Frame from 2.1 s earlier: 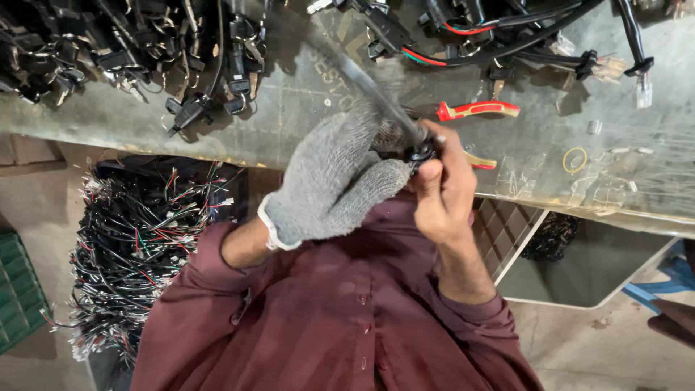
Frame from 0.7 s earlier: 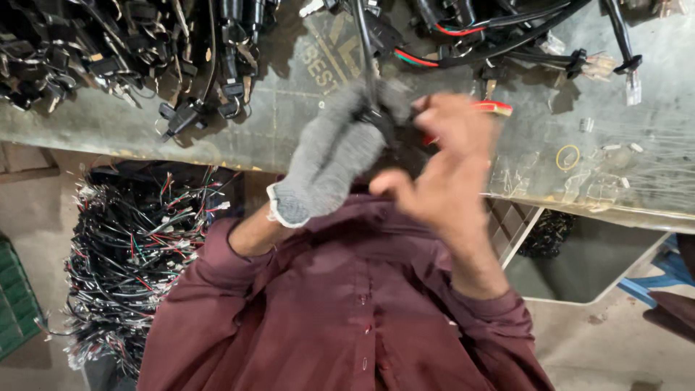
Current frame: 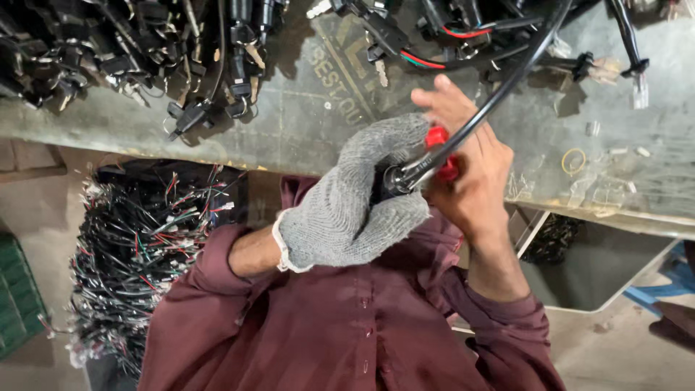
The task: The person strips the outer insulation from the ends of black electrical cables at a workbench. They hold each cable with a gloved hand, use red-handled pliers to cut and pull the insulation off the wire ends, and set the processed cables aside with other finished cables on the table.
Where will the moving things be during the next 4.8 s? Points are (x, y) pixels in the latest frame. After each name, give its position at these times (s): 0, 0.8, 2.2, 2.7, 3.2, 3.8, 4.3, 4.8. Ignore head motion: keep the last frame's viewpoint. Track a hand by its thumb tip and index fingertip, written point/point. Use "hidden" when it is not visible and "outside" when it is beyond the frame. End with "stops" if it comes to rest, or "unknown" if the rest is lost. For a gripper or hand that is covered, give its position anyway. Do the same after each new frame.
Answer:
red and yellow pliers: (440, 155) (439, 179) (442, 124) stops
black cable with ignition switch: hidden hidden hidden (461, 139) (301, 272) (443, 235) (495, 134) (311, 152)
left hand: (416, 215)/(404, 142) (404, 197)/(402, 144) unknown
right hand: (437, 159)/(434, 126) (429, 173)/(443, 161) (444, 91)/(454, 63) (455, 167)/(462, 154) (337, 267)/(332, 247) (498, 233)/(474, 214) (677, 114)/(612, 116) (417, 171)/(419, 134)

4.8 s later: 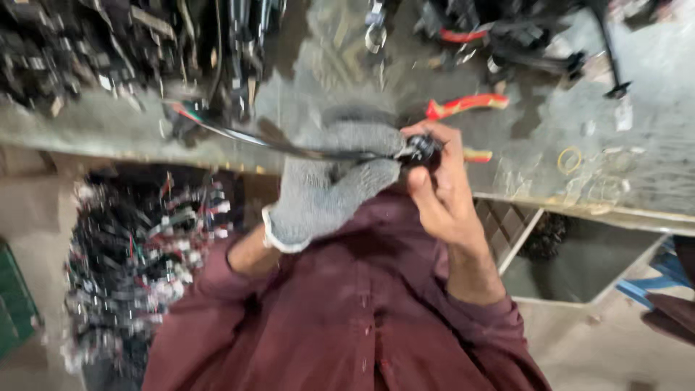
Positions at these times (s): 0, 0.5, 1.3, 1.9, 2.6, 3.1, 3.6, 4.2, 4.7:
red and yellow pliers: (447, 117) (447, 117) (447, 117) (447, 117) (465, 121) (432, 175) (430, 166) (436, 179) (427, 168)
black cable with ignition switch: (309, 152) (337, 95) (324, 96) (406, 85) (514, 97) (523, 128) (497, 95) (502, 91) (496, 85)
left hand: (391, 171)/(384, 142) (407, 180)/(403, 142) (410, 206)/(423, 170) (414, 189)/(415, 170) (411, 179)/(425, 147) (423, 224)/(413, 126) (406, 205)/(405, 131) (376, 192)/(400, 146) (403, 194)/(412, 133)
right hand: (416, 171)/(416, 133) (412, 175)/(416, 139) (415, 184)/(396, 150) (413, 184)/(410, 149) (444, 149)/(472, 123) (408, 170)/(426, 154) (417, 166)/(423, 146) (417, 177)/(434, 162) (406, 154)/(424, 147)

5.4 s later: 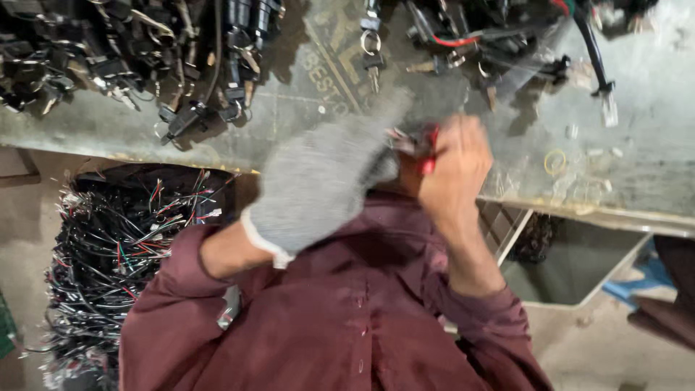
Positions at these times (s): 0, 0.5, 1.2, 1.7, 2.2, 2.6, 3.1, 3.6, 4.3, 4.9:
red and yellow pliers: (427, 149) (446, 119) stops
black cable with ignition switch: (500, 98) (328, 127) hidden hidden hidden hidden hidden hidden hidden hidden
bunch of black cables with switches: (494, 33) (494, 33) (481, 17) (463, 38) (463, 37) (466, 40) (470, 22) (476, 16) (485, 8) (471, 2)
left hand: (366, 165)/(370, 125) (348, 121)/(337, 39) (390, 145)/(406, 95) (394, 144)/(410, 94) (394, 141)/(412, 91) (397, 140)/(413, 88) (401, 141)/(416, 85) (446, 153)/(468, 98) (415, 161)/(437, 102) (395, 144)/(408, 91)

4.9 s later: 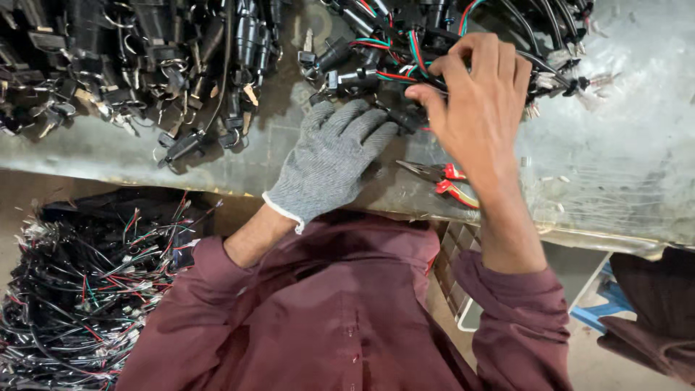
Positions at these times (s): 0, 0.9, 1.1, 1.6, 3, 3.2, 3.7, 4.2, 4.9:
bunch of black cables with switches: (440, 54) (461, 69) stops
black cable with ignition switch: hidden (479, 139) (451, 137) (463, 242) (406, 96) (340, 137) (341, 118) (357, 112) (403, 108)
left hand: (378, 172)/(389, 126) (430, 169)/(432, 93) (426, 164)/(418, 156) (419, 199)/(433, 191) (379, 164)/(399, 151) (385, 174)/(386, 145) (397, 197)/(393, 157) (397, 182)/(377, 105) (390, 204)/(383, 130)
right hand: (425, 89)/(443, 71) (505, 153)/(489, 131) (474, 155)/(490, 150) (465, 262)/(427, 263) (421, 167)/(423, 137) (398, 189)/(401, 160) (406, 193)/(408, 164) (406, 187)/(411, 156) (417, 181)/(397, 171)

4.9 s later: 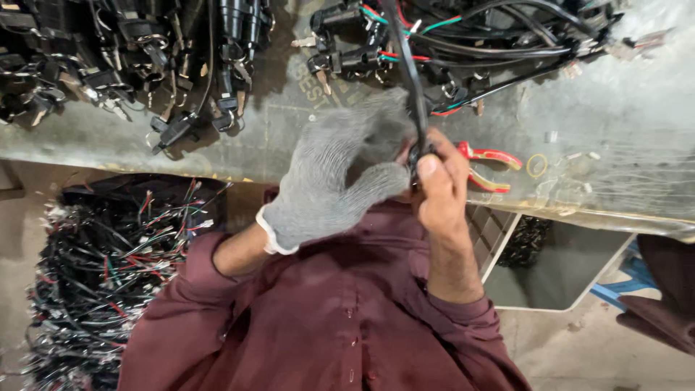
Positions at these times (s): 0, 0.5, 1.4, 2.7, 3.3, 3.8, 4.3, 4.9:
red and yellow pliers: (474, 163) (474, 163) (466, 161) (450, 161) (483, 164) (437, 171) (431, 187) (421, 190)
black cable with ignition switch: (410, 81) (353, 95) (441, 57) (422, 104) (402, 60) (493, 90) (479, 98) (484, 103)
left hand: (395, 188)/(388, 107) (382, 206)/(399, 179) (388, 146)/(400, 117) (377, 167)/(375, 117) (368, 151)/(366, 102) (414, 195)/(405, 125) (383, 200)/(398, 148) (395, 200)/(401, 147)
right hand: (427, 162)/(405, 151) (393, 183)/(383, 159) (438, 177)/(485, 145) (428, 150)/(444, 143) (450, 134)/(448, 140) (420, 163)/(431, 147) (412, 179)/(431, 173) (401, 186)/(420, 173)

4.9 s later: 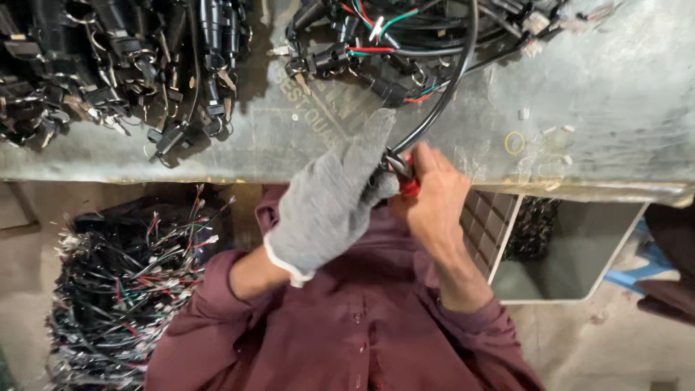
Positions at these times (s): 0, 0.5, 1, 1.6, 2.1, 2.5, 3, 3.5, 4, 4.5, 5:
red and yellow pliers: (407, 177) (409, 163) (447, 128) stops
black cable with ignition switch: (454, 85) (452, 137) hidden hidden hidden hidden hidden hidden hidden hidden hidden
black cable with ignition switch: hidden hidden hidden (437, 119) (459, 135) (379, 194) (305, 185) (441, 219) (332, 125) (236, 132) (282, 111)
right hand: (391, 179)/(408, 164) (389, 167)/(403, 147) (426, 45)/(437, 1) (413, 117)/(429, 121) (424, 170)/(419, 158) (386, 230)/(383, 210) (321, 209)/(342, 181) (515, 192)/(470, 220) (376, 156)/(374, 130) (364, 194)/(365, 157) (380, 183)/(377, 149)

